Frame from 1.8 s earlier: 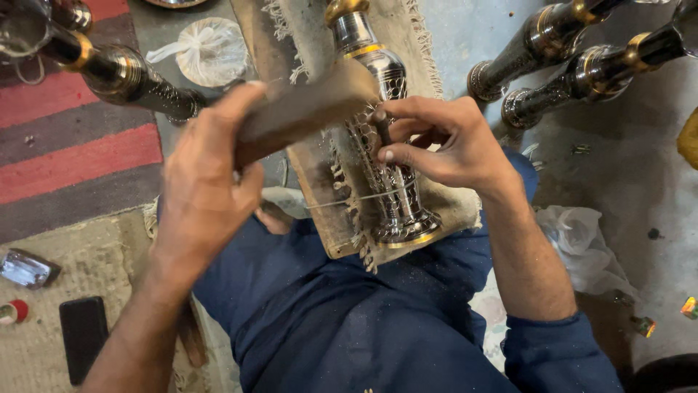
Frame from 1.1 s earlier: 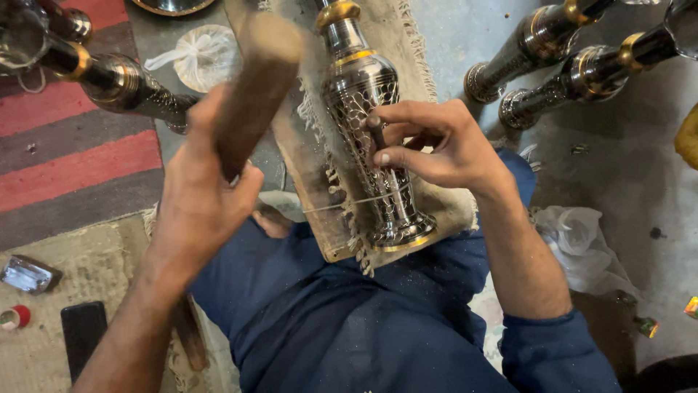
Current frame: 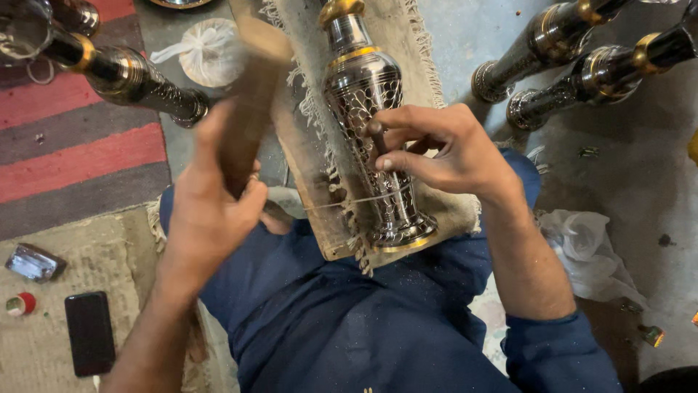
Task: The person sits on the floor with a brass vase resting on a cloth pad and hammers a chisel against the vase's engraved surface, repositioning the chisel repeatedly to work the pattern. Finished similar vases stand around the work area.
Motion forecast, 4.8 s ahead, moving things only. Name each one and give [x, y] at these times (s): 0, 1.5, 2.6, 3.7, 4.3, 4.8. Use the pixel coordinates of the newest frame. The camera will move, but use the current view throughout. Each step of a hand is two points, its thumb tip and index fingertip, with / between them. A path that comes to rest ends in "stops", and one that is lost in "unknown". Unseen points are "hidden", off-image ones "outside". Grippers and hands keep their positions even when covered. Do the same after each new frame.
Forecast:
wooden mallet stick: [249, 115] [277, 213] [304, 203] [311, 120] [302, 115] [323, 100]
small metal chisel: [378, 141] [491, 133] [436, 134] [429, 131] stops
right hand: [383, 163]/[374, 123] [481, 145]/[495, 112] [426, 152]/[432, 108] [425, 141]/[433, 100] [425, 144]/[434, 98] [425, 144]/[429, 106]

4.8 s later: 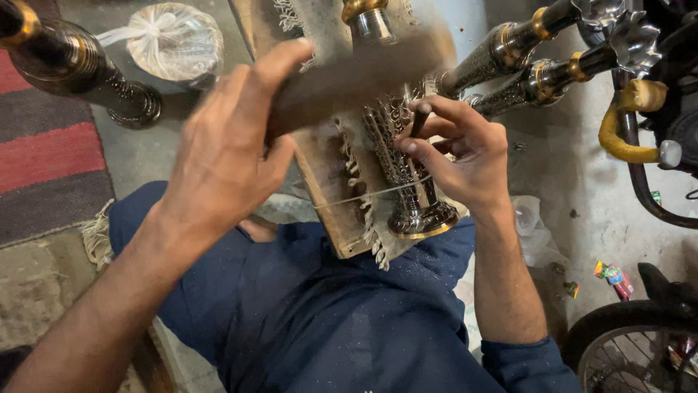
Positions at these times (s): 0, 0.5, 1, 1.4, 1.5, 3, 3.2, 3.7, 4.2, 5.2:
wooden mallet stick: [322, 96] [307, 102] [293, 99] [291, 103] [300, 96] [201, 128] [254, 112] [272, 49] [278, 89] [268, 82]
small metal chisel: [417, 124] [413, 128] [410, 130] [410, 128] [416, 124] [403, 108] [395, 107] [385, 107] stops
left hand: [282, 119]/[310, 49] [282, 122]/[313, 48] [270, 117]/[313, 51] [264, 117]/[310, 58] [272, 125]/[304, 44] [289, 180]/[267, 133] [261, 188]/[248, 131] [256, 134]/[275, 29] [246, 118]/[292, 30] [247, 102]/[291, 25]
right hand: [410, 140]/[416, 104] [412, 141]/[420, 102] [408, 144]/[407, 105] [408, 145]/[412, 98] [407, 139]/[414, 99] [395, 129]/[400, 80] [387, 130]/[392, 83] [381, 130]/[385, 82] stops

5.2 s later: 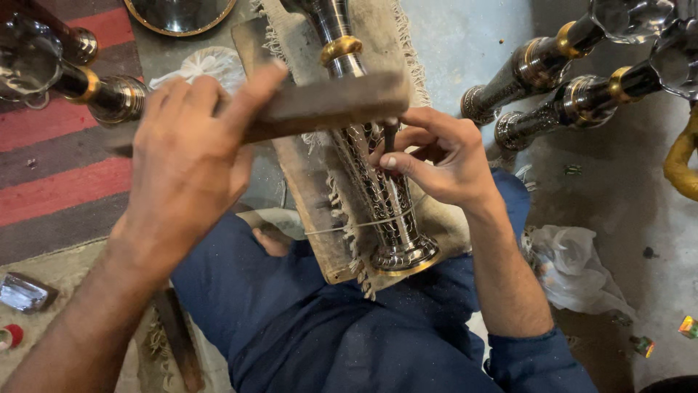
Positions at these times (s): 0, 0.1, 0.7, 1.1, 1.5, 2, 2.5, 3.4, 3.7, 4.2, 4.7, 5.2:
wooden mallet stick: [278, 115] [280, 99] [281, 79] [284, 108] [271, 92] [271, 108] [222, 128] [311, 91] [282, 107] [301, 89] [291, 105] [271, 108]
small metal chisel: [389, 138] [389, 139] [389, 139] [390, 131] [384, 136] [412, 118] [402, 142] [397, 143] [394, 146] [392, 145] stops
left hand: [250, 137]/[277, 72] [250, 139]/[277, 70] [248, 146]/[275, 73] [246, 154]/[267, 74] [258, 161]/[250, 71] [240, 167]/[242, 93] [290, 188]/[268, 146] [253, 136]/[299, 69] [257, 131]/[301, 66] [251, 133]/[291, 65] [252, 129]/[294, 63] [248, 128]/[292, 53]
right hand: [390, 160]/[391, 110] [391, 160]/[389, 114] [391, 158]/[382, 114] [389, 152]/[383, 107] [388, 154]/[378, 113] [403, 141]/[405, 102] [394, 165]/[399, 120] [387, 164]/[394, 123] [387, 166]/[393, 124] [386, 166]/[391, 125] [387, 168]/[386, 127] [388, 165]/[385, 125]

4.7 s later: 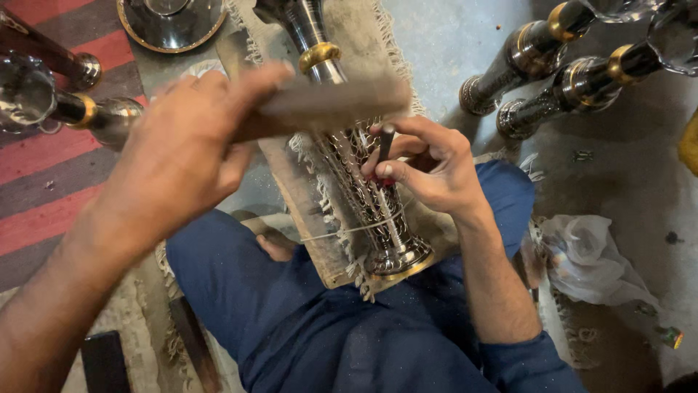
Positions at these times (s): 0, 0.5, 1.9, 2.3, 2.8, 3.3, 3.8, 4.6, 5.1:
wooden mallet stick: [278, 115] [258, 119] [216, 148] [286, 127] [286, 110] [298, 91] [253, 111] [259, 110] [275, 103]
small metal chisel: [385, 146] [384, 148] [412, 144] [407, 150] [404, 149] [401, 149] [398, 152] [397, 153] [398, 146]
left hand: [242, 141]/[276, 73] [239, 140]/[273, 64] [284, 196]/[258, 157] [273, 193]/[260, 136] [260, 134]/[302, 61] [249, 138]/[295, 67] [249, 134]/[300, 63] [250, 136]/[299, 64] [243, 135]/[293, 62]
right hand: [383, 168]/[378, 127] [384, 165]/[378, 125] [401, 165]/[411, 122] [396, 170]/[409, 130] [392, 171]/[410, 129] [390, 172]/[407, 128] [389, 175]/[411, 126] [390, 173]/[396, 132] [389, 164]/[395, 124]

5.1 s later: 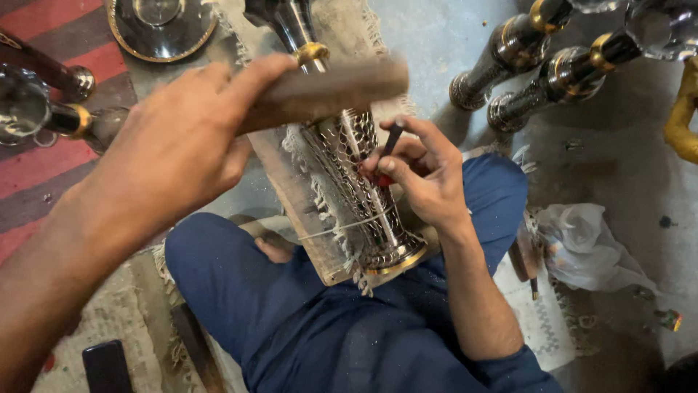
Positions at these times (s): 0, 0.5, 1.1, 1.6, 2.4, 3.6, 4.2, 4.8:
wooden mallet stick: [267, 105] [236, 94] [248, 153] [318, 274] hidden [68, 330] [204, 382] [301, 287]
small metal chisel: [390, 143] [385, 142] [416, 151] [468, 93] hidden hidden hidden hidden
left hand: [237, 138]/[283, 64] [237, 114]/[297, 43] [242, 217]/[232, 154] [323, 305]/[316, 273] [141, 307]/[150, 318] [274, 257]/[243, 242] [261, 345]/[198, 298] [323, 291]/[305, 231]
right hand: [383, 162]/[387, 122] [380, 164]/[384, 121] [403, 168]/[404, 146] [443, 69]/[450, 94] [417, 120]/[400, 140] [442, 87]/[426, 105] [452, 99]/[434, 131] [451, 108]/[451, 136]

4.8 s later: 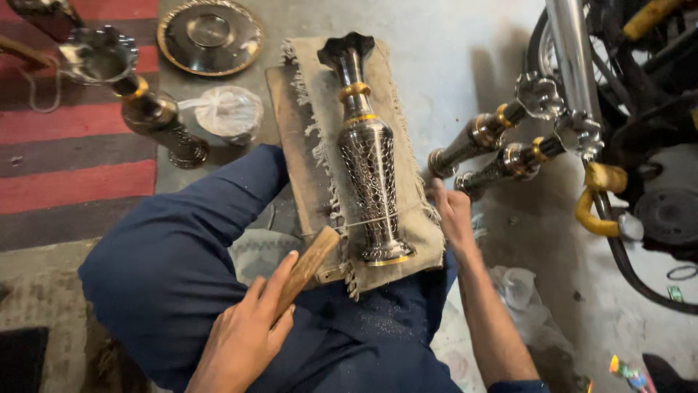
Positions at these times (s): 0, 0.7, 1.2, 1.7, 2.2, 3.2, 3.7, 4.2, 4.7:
wooden mallet stick: [294, 284] [288, 229] [288, 223] [289, 226] [287, 254] stops
left hand: [292, 312]/[290, 246] [299, 257]/[284, 206] [293, 263]/[276, 208] [294, 260]/[274, 205] [290, 205]/[296, 188] [333, 170]/[340, 171] [336, 159]/[347, 163] [312, 174]/[327, 177] [315, 140]/[332, 148]
right hand: [428, 173]/[423, 198] [434, 177]/[410, 198] [440, 197]/[420, 218] [418, 175]/[396, 184] [353, 191]/[346, 169] [334, 196]/[328, 175] [337, 198]/[329, 178] [339, 200]/[328, 181] [342, 206]/[331, 188]

